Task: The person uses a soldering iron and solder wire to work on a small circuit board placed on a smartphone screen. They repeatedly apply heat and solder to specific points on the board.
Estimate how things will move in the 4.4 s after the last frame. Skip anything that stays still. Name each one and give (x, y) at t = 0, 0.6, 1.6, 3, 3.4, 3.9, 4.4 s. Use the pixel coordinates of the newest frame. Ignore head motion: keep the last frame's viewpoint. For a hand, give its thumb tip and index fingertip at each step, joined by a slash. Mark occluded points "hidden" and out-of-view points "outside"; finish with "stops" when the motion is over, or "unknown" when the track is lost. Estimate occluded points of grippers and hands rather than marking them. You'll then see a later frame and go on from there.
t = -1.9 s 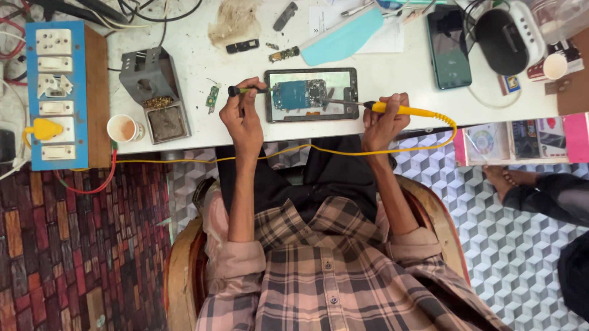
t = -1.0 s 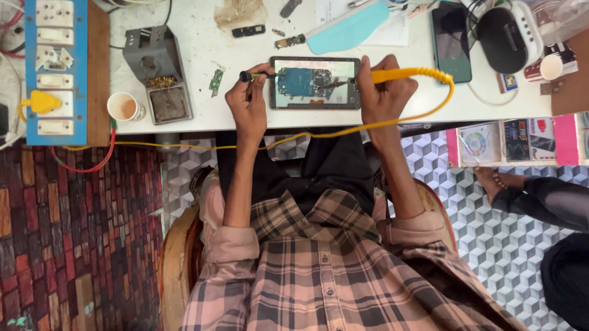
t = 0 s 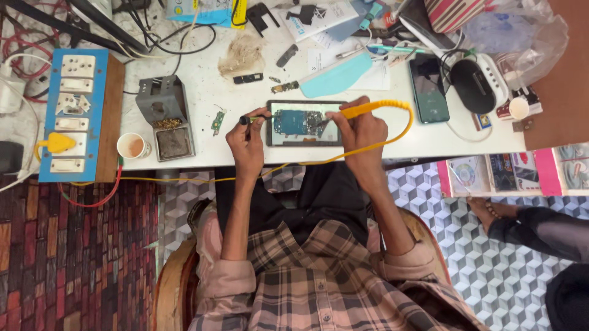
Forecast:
yellow soldering iron: (357, 110) (360, 116) (364, 112) (356, 139) (377, 114) (382, 118) (387, 115)
black and green screwdriver: (255, 120) (256, 117) (242, 109) (241, 109) (238, 103) (244, 113) (247, 108)
left hand: (260, 118)/(264, 111) (260, 117)/(266, 110) (247, 108)/(255, 105) (248, 98)/(254, 96) (243, 101)/(250, 98) (248, 112)/(254, 109) (251, 107)/(258, 103)
right hand: (330, 112)/(345, 113) (340, 109)/(347, 117) (345, 107)/(348, 113) (352, 110)/(349, 120) (389, 106)/(372, 109) (391, 113)/(374, 113) (393, 108)/(380, 114)

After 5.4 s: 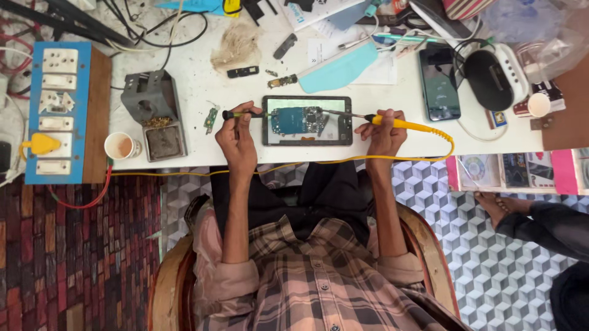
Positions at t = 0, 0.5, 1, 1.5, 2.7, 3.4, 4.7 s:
yellow soldering iron: (388, 121) (388, 121) (386, 121) (390, 121) (382, 109) (390, 122) (388, 127)
right hand: (392, 111)/(379, 117) (391, 112)/(377, 117) (391, 110)/(378, 115) (392, 113)/(378, 116) (374, 94)/(372, 111) (397, 110)/(385, 119) (394, 117)/(382, 126)

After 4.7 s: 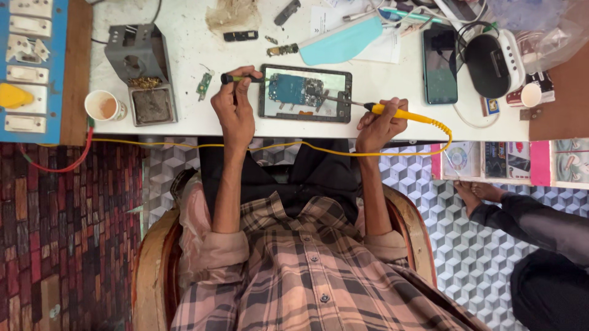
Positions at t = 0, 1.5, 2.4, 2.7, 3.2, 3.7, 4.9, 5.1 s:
yellow soldering iron: (390, 111) (382, 121) (400, 113) (392, 111) (389, 111) (387, 108) (381, 93) (378, 97)
black and green screwdriver: (241, 79) (248, 80) (249, 86) (249, 86) (251, 87) stops
left hand: (245, 77)/(253, 70) (252, 79)/(259, 72) (252, 83)/(259, 76) (252, 81)/(259, 74) (255, 82)/(264, 76) stops
right hand: (397, 101)/(384, 109) (366, 106)/(369, 112) (406, 99)/(394, 107) (398, 100)/(386, 106) (395, 99)/(384, 107) (393, 95)/(383, 103) (360, 80)/(367, 97) (355, 85)/(365, 101)

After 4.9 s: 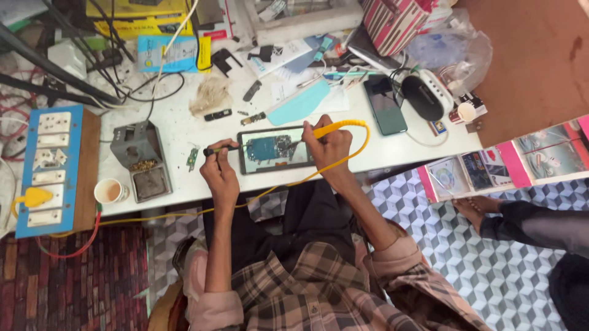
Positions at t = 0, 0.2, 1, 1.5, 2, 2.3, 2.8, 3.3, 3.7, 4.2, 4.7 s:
yellow soldering iron: (324, 131) (324, 134) (334, 134) (351, 147) (349, 148) (348, 148) (328, 137) (331, 133) (351, 147) (346, 150) (336, 137)
right hand: (304, 125)/(314, 136) (302, 129)/(314, 140) (326, 123)/(326, 138) (358, 138)/(348, 147) (353, 136)/(344, 145) (351, 137)/(344, 147) (306, 129)/(321, 144) (317, 128)/(323, 136) (356, 136)/(349, 145) (348, 137)/(342, 147) (325, 125)/(328, 137)

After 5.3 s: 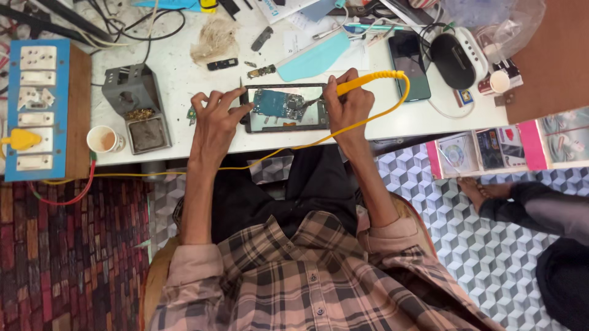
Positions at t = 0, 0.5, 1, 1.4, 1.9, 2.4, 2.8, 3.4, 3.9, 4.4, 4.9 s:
yellow soldering iron: (350, 85) (356, 88) (343, 90) (349, 87) (343, 83) (338, 88) (345, 88) (350, 82) (343, 86) (345, 93) (343, 92)
paper cup of tea: (103, 140) (103, 140) (103, 140) (101, 136) (176, 218) hidden hidden hidden outside (80, 137) (88, 137)
left hand: (233, 114)/(249, 106) (241, 116)/(251, 106) (139, 145)/(87, 170) (123, 130)/(92, 142) (182, 199)/(173, 205) outside/(263, 328) outside outside outside/(162, 328) (97, 138)/(65, 146) (99, 157)/(75, 158)

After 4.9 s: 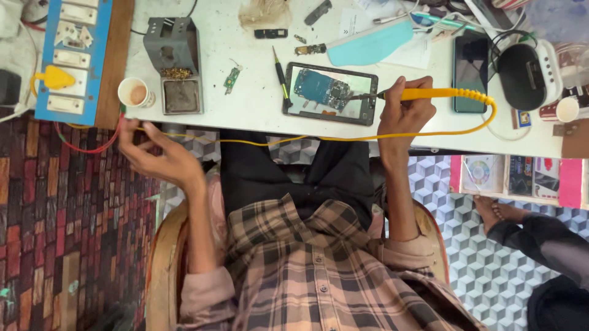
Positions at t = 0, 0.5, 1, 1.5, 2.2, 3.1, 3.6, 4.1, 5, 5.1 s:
yellow soldering iron: (410, 94) (419, 103) (425, 111) (429, 112) (418, 108) (415, 108) (410, 106) (421, 89) (411, 111) (411, 111)
black and green screwdriver: (281, 76) (281, 76) (281, 76) (274, 67) (273, 72) (292, 66) stops
left hand: (149, 119)/(125, 116) (270, 113)/(293, 105) (285, 100)/(281, 72) (288, 88)/(274, 76) (249, 61)/(261, 59) (303, 64)/(306, 56) (307, 63)/(308, 46) (304, 65)/(304, 42) (304, 70)/(303, 50) (302, 70)/(301, 46)
right hand: (402, 73)/(402, 90) (410, 86)/(408, 100) (434, 94)/(423, 103) (442, 99)/(425, 103) (429, 96)/(412, 102) (422, 95)/(407, 103) (404, 85)/(400, 102) (425, 73)/(415, 88) (417, 101)/(405, 110) (420, 98)/(404, 108)

